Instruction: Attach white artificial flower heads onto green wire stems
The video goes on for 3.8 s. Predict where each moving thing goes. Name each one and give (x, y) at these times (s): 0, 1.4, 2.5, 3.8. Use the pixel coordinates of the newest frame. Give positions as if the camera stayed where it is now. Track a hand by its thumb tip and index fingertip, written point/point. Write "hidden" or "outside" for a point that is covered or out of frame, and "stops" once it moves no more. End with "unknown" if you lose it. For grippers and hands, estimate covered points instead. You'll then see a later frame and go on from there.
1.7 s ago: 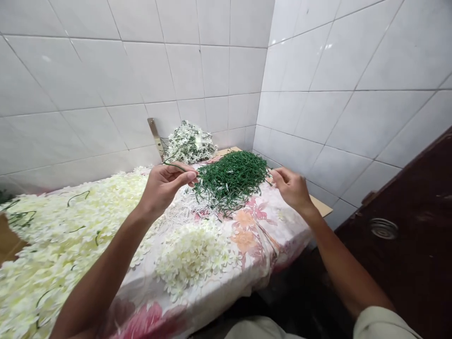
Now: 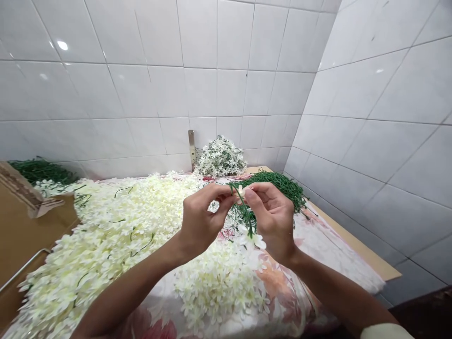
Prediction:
green wire stem: (237, 191) (196, 185) (176, 180) (179, 192)
white artificial flower head: (253, 239) (200, 226) (198, 224) (210, 225)
white artificial flower head: (242, 192) (219, 180) (225, 187) (225, 186)
left hand: (235, 198)/(238, 197) (216, 183)/(217, 182) (216, 180)/(211, 178) (222, 181)/(219, 183)
right hand: (246, 191)/(246, 193) (223, 186)/(216, 175) (227, 186)/(226, 190) (228, 184)/(226, 188)

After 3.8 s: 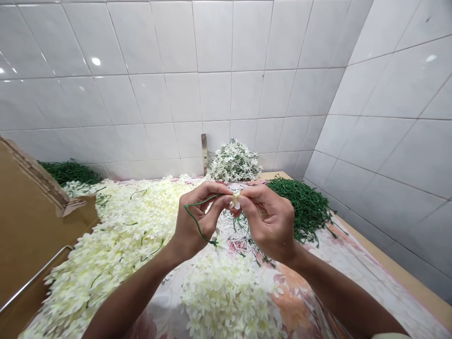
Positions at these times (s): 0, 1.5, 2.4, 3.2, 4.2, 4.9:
green wire stem: (186, 206) (188, 222) (184, 196) (180, 208) (184, 195) (186, 188)
white artificial flower head: (218, 247) (219, 238) (211, 247) (210, 251) (205, 247) (206, 238)
left hand: (233, 195)/(230, 197) (229, 207)/(230, 206) (234, 195)/(228, 198) (228, 203)/(224, 202) (226, 198)/(226, 200) (230, 193)/(231, 192)
right hand: (240, 199)/(237, 203) (237, 205)/(234, 214) (237, 204)/(238, 214) (233, 204)/(234, 215) (236, 201)/(233, 212) (239, 199)/(236, 203)

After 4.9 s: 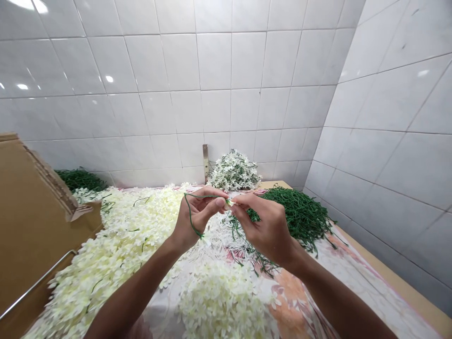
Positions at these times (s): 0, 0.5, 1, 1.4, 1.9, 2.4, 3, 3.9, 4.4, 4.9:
green wire stem: (186, 195) (185, 199) (192, 196) (183, 204) (177, 217) (181, 213) (175, 215) (177, 220) (179, 219) (183, 195)
white artificial flower head: (202, 241) (200, 253) (188, 249) (202, 263) (212, 268) (208, 266) (203, 268) (208, 272) (207, 265) (193, 247)
white artificial flower head: (230, 203) (231, 212) (232, 218) (235, 223) (229, 221) (232, 221) (227, 228) (227, 223) (226, 220) (226, 210)
left hand: (225, 200)/(226, 199) (224, 205)/(229, 208) (230, 208)/(230, 213) (226, 211)/(231, 214) (223, 211)/(223, 221) (226, 210)/(227, 219) (226, 214)/(215, 237) (223, 213)/(218, 230) (223, 208)/(217, 226) (220, 197)/(215, 217)
right hand: (233, 206)/(231, 209) (237, 217)/(232, 220) (238, 227)/(232, 225) (240, 225)/(231, 226) (236, 229)/(225, 228) (237, 227)/(227, 224) (236, 232)/(228, 237) (235, 227)/(226, 231) (234, 221)/(225, 225) (239, 221)/(237, 216)

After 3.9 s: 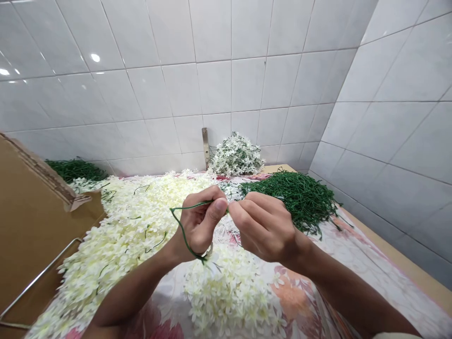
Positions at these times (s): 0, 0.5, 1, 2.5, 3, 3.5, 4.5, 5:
green wire stem: (172, 210) (174, 208) (177, 182) (242, 158) hidden hidden hidden hidden
white artificial flower head: (208, 265) (207, 257) (191, 238) hidden hidden hidden hidden hidden
white artificial flower head: (229, 211) (227, 208) (227, 197) hidden hidden hidden hidden hidden
left hand: (223, 201)/(218, 219) (223, 195)/(218, 214) (219, 182)/(215, 204) (244, 161)/(241, 162) (211, 235)/(211, 232) (210, 246)/(210, 249) (203, 240)/(202, 243) (213, 246)/(208, 241)
right hand: (238, 216)/(228, 220) (236, 208)/(227, 214) (242, 210)/(240, 203) (322, 134)/(309, 147) (220, 213)/(219, 215) (220, 238)/(213, 238) (220, 223)/(220, 226) (212, 230)/(219, 228)

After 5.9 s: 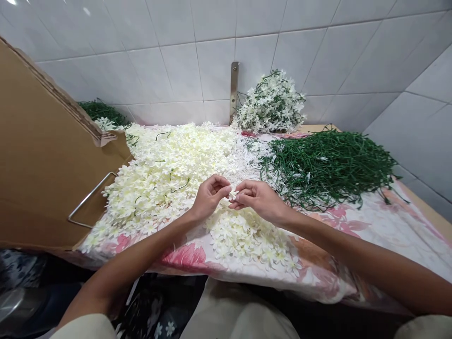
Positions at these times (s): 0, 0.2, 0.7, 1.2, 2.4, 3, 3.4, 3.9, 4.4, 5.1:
white artificial flower head: (232, 194) (235, 192) (236, 193) (240, 193) (399, 209) (381, 223) stops
white artificial flower head: hidden hidden hidden hidden hidden hidden hidden (259, 197) (268, 186) (266, 179)
left hand: (234, 187)/(227, 187) (234, 187)/(233, 189) (236, 192)/(234, 192) (236, 194)/(238, 193) (258, 190)/(258, 191) (242, 196)/(246, 195) (244, 197)/(242, 199) (246, 203)/(251, 199) (247, 198)/(247, 200) (265, 180)/(263, 179)
right hand: (230, 197)/(235, 194) (232, 195)/(235, 195) (234, 191)/(235, 195) (238, 194)/(237, 190) (389, 212)/(394, 208) (257, 196)/(253, 199) (253, 208)/(251, 211) (262, 195)/(265, 203) (268, 184)/(273, 189) (269, 177)/(267, 180)

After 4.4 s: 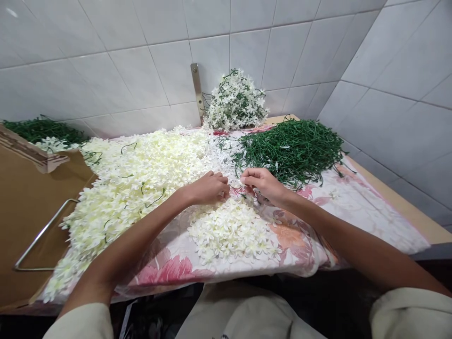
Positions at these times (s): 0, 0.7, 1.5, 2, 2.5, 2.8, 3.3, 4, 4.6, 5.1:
white artificial flower head: (240, 183) (238, 175) (239, 174) (239, 177) (238, 177) (240, 178) (258, 181) (324, 208) (328, 208) (328, 208)
left hand: (225, 197)/(225, 199) (236, 177)/(235, 176) (234, 176)/(236, 173) (236, 175)/(234, 177) (236, 176)/(235, 178) (240, 178)/(236, 182) (232, 183)/(227, 184) (224, 186)/(222, 189) (220, 186)/(221, 186) (223, 185)/(225, 189)
right hand: (240, 180)/(245, 185) (238, 174)/(239, 177) (239, 179)/(237, 181) (241, 178)/(237, 179) (240, 179)/(236, 180) (240, 181)/(238, 183) (262, 181)/(263, 187) (330, 212)/(327, 216) (337, 211)/(344, 210) (318, 178)/(322, 182)

